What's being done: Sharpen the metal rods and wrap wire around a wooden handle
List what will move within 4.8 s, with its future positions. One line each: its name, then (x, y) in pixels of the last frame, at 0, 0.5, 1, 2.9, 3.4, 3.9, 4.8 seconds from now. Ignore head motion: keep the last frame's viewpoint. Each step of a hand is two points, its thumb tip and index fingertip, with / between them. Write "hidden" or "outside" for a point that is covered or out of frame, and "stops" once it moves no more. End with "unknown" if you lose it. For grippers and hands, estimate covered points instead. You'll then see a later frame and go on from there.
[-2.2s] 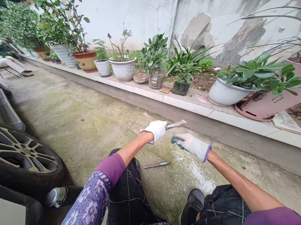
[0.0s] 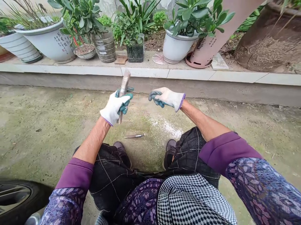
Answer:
wire-wrapped wooden handle: (123, 95) (120, 94) (117, 93) hidden (141, 114) (134, 101) (122, 96)
right hand: (154, 100)/(150, 101) (184, 97)/(181, 98) unknown

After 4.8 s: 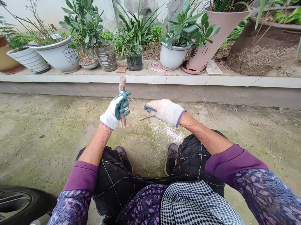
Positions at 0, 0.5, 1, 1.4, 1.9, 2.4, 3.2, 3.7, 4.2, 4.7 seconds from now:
wire-wrapped wooden handle: (122, 102) (125, 102) (127, 101) (132, 103) (134, 105) (142, 112) (142, 117) (135, 110) (141, 117) (133, 111)

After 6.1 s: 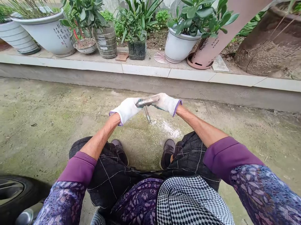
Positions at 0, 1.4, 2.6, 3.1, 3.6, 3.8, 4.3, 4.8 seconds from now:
wire-wrapped wooden handle: (140, 104) (136, 97) (146, 82) (141, 91) (146, 102) (153, 109) (150, 92) (154, 88)
left hand: (142, 108)/(142, 108) (141, 106)/(144, 102) (155, 97)/(155, 84) (154, 89)/(152, 103) (153, 100)/(146, 109) (156, 102)/(150, 113) (146, 93)/(148, 97) (146, 97)/(150, 96)
right hand: (151, 104)/(148, 106) (147, 108)/(143, 109) (160, 100)/(159, 96) (155, 105)/(154, 103) (158, 95)/(151, 86) (150, 101)/(144, 99) (156, 100)/(155, 95) (158, 94)/(159, 89)

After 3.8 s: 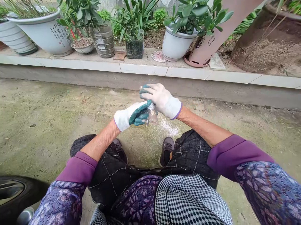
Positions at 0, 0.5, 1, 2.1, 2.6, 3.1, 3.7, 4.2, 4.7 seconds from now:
wire-wrapped wooden handle: (150, 108) (147, 90) (152, 86) (160, 114) (157, 89) (163, 120) (157, 90) (155, 103) (155, 97)
left hand: (153, 100)/(147, 111) (143, 91)/(145, 95) (143, 95)/(147, 95) (148, 117)/(149, 117) (147, 105)/(149, 106) (148, 118)/(149, 119) (150, 105)/(152, 105) (146, 109)/(148, 109) (150, 115)/(151, 116)
right hand: (148, 99)/(141, 98) (153, 98)/(152, 93) (155, 92)/(156, 88) (161, 116)/(164, 117) (156, 92)/(158, 96) (161, 123)/(165, 123) (157, 94)/(160, 96) (153, 105)/(154, 109) unknown

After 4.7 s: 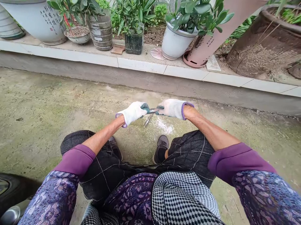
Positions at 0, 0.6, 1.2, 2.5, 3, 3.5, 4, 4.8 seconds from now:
wire-wrapped wooden handle: (152, 94) (152, 89) (158, 114) (156, 114) (152, 96) (152, 105) (149, 101) (146, 95)
left hand: (146, 112)/(147, 113) (144, 108)/(146, 108) (144, 113)/(145, 114) (143, 113)/(144, 113) (145, 106)/(145, 107) (143, 106)/(144, 107) (147, 112)/(146, 114) (143, 97)/(143, 100)

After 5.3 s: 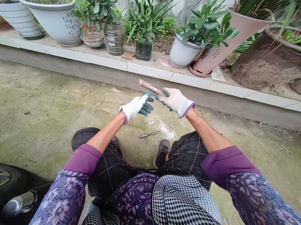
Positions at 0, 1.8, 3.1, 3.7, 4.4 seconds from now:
wire-wrapped wooden handle: (158, 91) (163, 112) hidden (153, 76) (162, 106)
left hand: (150, 91)/(153, 102) (151, 116)/(154, 115) (151, 116)/(151, 117) (145, 92)/(147, 92) (152, 113)/(152, 113)
right hand: (156, 99)/(161, 100) (163, 114)/(166, 114) unknown

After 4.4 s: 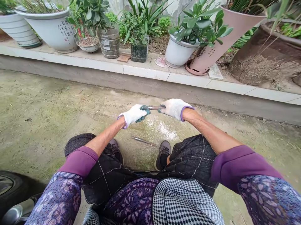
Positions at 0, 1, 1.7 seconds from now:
wire-wrapped wooden handle: (159, 108) (152, 113) (152, 101)
left hand: (149, 115)/(149, 115) (140, 109)/(143, 109) (143, 109)/(145, 109)
right hand: (159, 111)/(162, 111) (155, 118)/(157, 119) (152, 105)/(154, 105)

